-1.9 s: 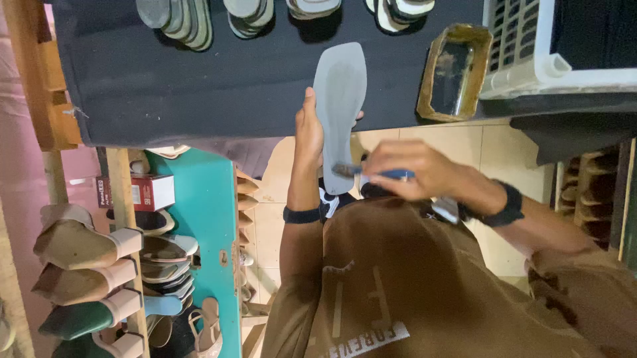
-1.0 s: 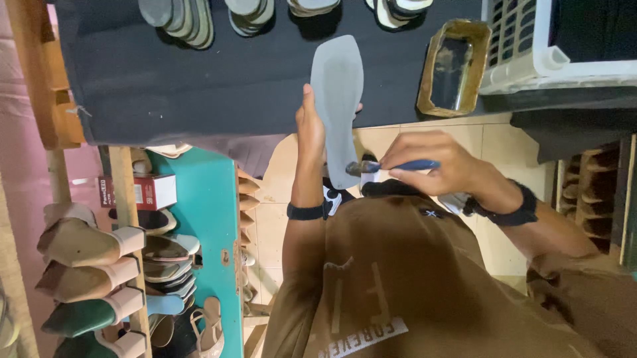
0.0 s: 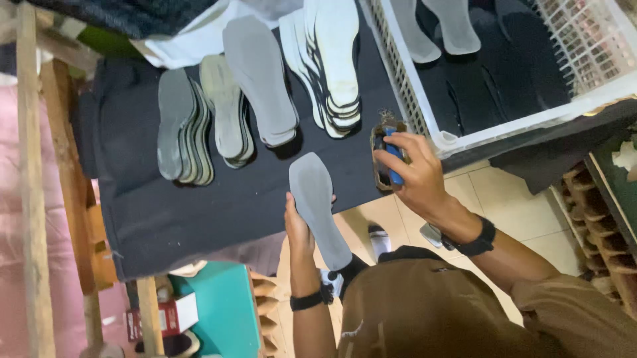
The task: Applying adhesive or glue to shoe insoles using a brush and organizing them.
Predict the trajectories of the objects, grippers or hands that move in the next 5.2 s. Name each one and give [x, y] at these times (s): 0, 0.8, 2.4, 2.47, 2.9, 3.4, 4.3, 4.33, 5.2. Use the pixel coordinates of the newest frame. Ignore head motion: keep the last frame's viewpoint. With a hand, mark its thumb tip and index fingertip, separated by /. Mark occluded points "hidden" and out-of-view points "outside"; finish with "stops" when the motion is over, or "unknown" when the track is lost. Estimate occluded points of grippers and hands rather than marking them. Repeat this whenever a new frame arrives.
grey insole: [318, 209] [319, 220] hidden outside outside outside outside stops
left hand: [288, 193]/[313, 182] [295, 189]/[324, 188] [276, 190]/[288, 189] [275, 187]/[288, 186] [272, 194]/[279, 192] [272, 189]/[277, 187] [283, 183]/[290, 179] [283, 184]/[291, 179] [219, 250]/[229, 241]
right hand: [390, 166]/[378, 153] [345, 192]/[350, 162] unknown

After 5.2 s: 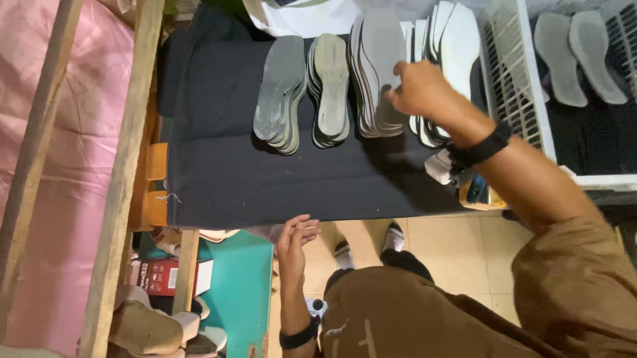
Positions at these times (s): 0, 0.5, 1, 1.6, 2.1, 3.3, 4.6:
blue-handled glue brush: [477, 187] [477, 187] [477, 187] [477, 187] [477, 187] [535, 193] [533, 200]
grey insole: [384, 65] [388, 73] [406, 48] [333, 205] [375, 207] [358, 194] [360, 197]
left hand: [299, 223]/[307, 216] [295, 229]/[305, 223] [311, 222]/[321, 217] [350, 196]/[365, 186] [385, 183]/[409, 203] [379, 176]/[409, 174] [371, 180]/[404, 169]
right hand: [387, 95]/[396, 75] [381, 116]/[399, 96] [391, 112]/[417, 88] [390, 239]/[389, 211] [489, 205]/[502, 186] [557, 185]/[572, 174] [542, 193]/[559, 183]

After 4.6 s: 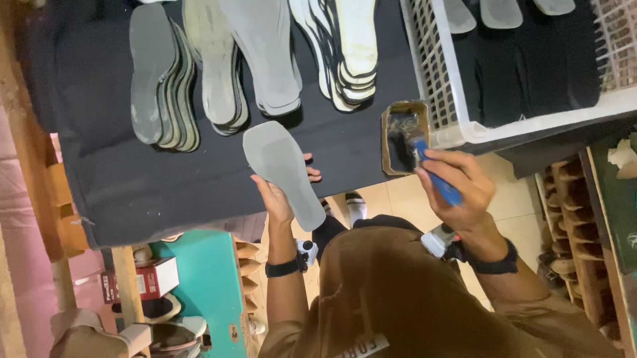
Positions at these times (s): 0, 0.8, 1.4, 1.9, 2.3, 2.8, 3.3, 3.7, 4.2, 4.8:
blue-handled glue brush: [430, 169] [362, 185] [283, 187] [276, 209] [276, 178] [281, 193] [279, 176] [292, 185] [297, 183] [263, 212]
left hand: [250, 175]/[296, 151] [259, 164]/[304, 155] [266, 161]/[304, 154] [265, 155]/[307, 151] [265, 155]/[310, 159] [267, 155]/[303, 144] [268, 153]/[309, 150] [267, 156]/[305, 148] [266, 155]/[307, 150] [262, 153]/[303, 153]
right hand: [416, 172]/[425, 163] [362, 191]/[365, 179] [283, 194]/[275, 185] [282, 215]/[273, 210] [280, 173]/[269, 170] [288, 197]/[276, 193] [285, 181]/[273, 174] [297, 189]/[286, 186] [297, 186]/[293, 184] [270, 215]/[260, 215]

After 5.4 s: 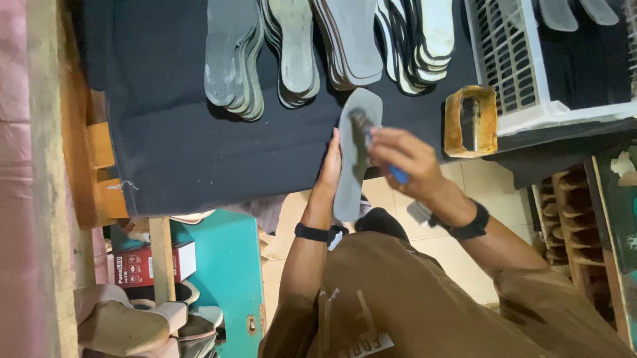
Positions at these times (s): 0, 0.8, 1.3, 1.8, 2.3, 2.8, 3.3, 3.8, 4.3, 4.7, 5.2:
blue-handled glue brush: [378, 146] [383, 192] [404, 176] [394, 221] [407, 200] [414, 180] [410, 199] [412, 207] [408, 213] [405, 170] [405, 186]
grey insole: [356, 152] [355, 150] [355, 149] [355, 154] [358, 164] [351, 152] [347, 146] stops
left hand: [335, 130]/[363, 123] [327, 131]/[366, 123] [326, 131]/[364, 119] [325, 139]/[363, 129] [330, 140]/[366, 136] [319, 136]/[358, 124] [317, 128]/[357, 123] [320, 128]/[360, 123] [316, 127]/[359, 121] [318, 128]/[363, 124] [320, 129]/[363, 128]
right hand: [379, 149]/[376, 144] [386, 195]/[381, 189] [398, 184]/[398, 184] [390, 224]/[391, 223] [402, 207]/[403, 206] [402, 184]/[402, 183] [399, 211]/[400, 210] [401, 216]/[399, 213] [397, 218]/[394, 216] [393, 174]/[393, 171] [393, 192]/[390, 188]

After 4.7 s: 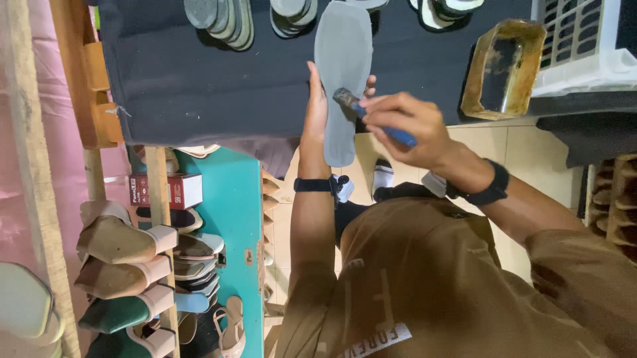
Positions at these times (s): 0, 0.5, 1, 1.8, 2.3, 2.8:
blue-handled glue brush: [374, 117] [376, 137] [381, 96] [600, 74] [552, 66] [559, 62]
grey insole: [342, 82] [344, 85] [341, 89] [338, 90] [341, 100] [339, 111]
left hand: [306, 64]/[360, 63] [309, 66]/[362, 69] [308, 70]/[358, 62] [306, 69]/[349, 59] [308, 76]/[351, 62] [309, 83]/[353, 74]
right hand: [372, 123]/[370, 119] [371, 145]/[367, 140] [379, 114]/[371, 104] [556, 83]/[572, 65] [490, 93]/[509, 63] [464, 150]/[513, 88]

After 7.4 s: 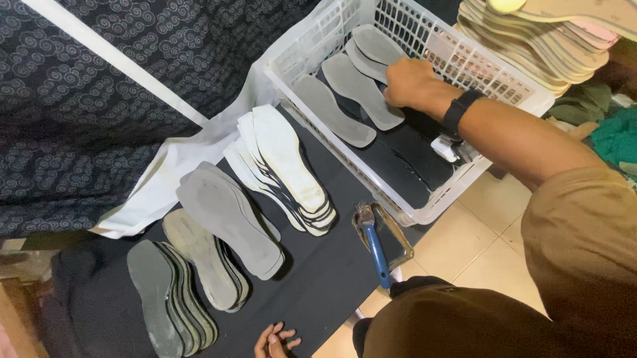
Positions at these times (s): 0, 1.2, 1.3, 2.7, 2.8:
right hand: [391, 92]/[398, 81] [375, 118]/[388, 106] [374, 118]/[386, 104] [397, 102]/[397, 97] [393, 103]/[393, 98]

